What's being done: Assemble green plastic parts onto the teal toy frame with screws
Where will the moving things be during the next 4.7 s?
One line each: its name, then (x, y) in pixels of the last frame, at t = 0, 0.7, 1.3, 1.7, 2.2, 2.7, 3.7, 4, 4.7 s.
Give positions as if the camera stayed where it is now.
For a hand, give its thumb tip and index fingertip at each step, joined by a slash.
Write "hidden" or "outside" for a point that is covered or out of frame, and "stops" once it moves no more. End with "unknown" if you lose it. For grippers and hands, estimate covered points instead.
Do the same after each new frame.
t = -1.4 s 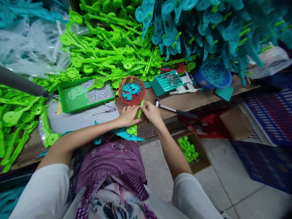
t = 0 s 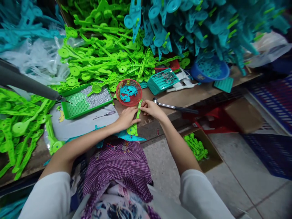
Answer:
left hand: (139, 119)/(139, 110) (137, 118)/(138, 117) (130, 118)/(132, 116) (135, 120)/(134, 122) (137, 120)/(134, 121) (136, 119)/(134, 121) (137, 120)/(135, 118) (137, 120)/(138, 118) (137, 120)/(138, 119)

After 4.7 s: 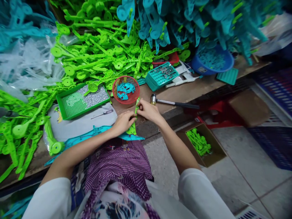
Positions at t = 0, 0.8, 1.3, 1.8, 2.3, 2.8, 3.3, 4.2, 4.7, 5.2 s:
left hand: (135, 119)/(137, 117) (134, 120)/(135, 121) (134, 125)/(135, 123) (129, 131)/(133, 125) (127, 135)/(132, 130) (124, 133)/(130, 129) (124, 134)/(130, 130) (118, 144)/(124, 139) (114, 139)/(119, 139) (113, 135)/(118, 134)
right hand: (138, 111)/(137, 107) (137, 114)/(138, 109) (136, 113)/(138, 109) (135, 118)/(137, 110) (135, 119)/(137, 111) (134, 124)/(133, 117) (134, 126)/(132, 126) (134, 126)/(132, 126) (131, 129)/(130, 126) (123, 133)/(124, 131)

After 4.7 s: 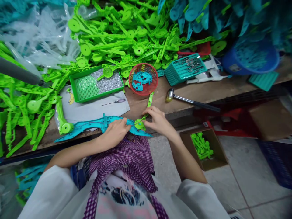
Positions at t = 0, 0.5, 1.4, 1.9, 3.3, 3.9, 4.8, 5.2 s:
translucent white plastic piece: hidden hidden hidden hidden (63, 32) (174, 93) (155, 98) (157, 96)
left hand: (124, 128)/(127, 128) (123, 124)/(127, 124) (122, 118)/(126, 121) (119, 115)/(127, 115) (81, 148)/(83, 144) (131, 123)/(136, 119) (145, 114)/(150, 107) (145, 114)/(150, 107)
right hand: (142, 121)/(141, 117) (133, 123)/(133, 122) (131, 121)/(131, 119) (156, 110)/(155, 111) (59, 24)/(68, 24) (180, 88)/(180, 86) (156, 109)/(150, 105) (156, 105)/(151, 103)

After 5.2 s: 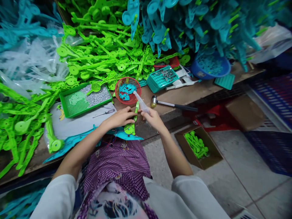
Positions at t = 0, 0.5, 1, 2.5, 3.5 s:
translucent white plastic piece: (142, 105) (148, 113) (140, 116) (139, 117) (138, 118)
left hand: (135, 122)/(138, 116) (132, 128)/(138, 115) stops
right hand: (143, 113)/(139, 111) (142, 116)/(143, 113) (135, 119)/(138, 117) (139, 115)/(141, 109) (140, 109)/(142, 101)

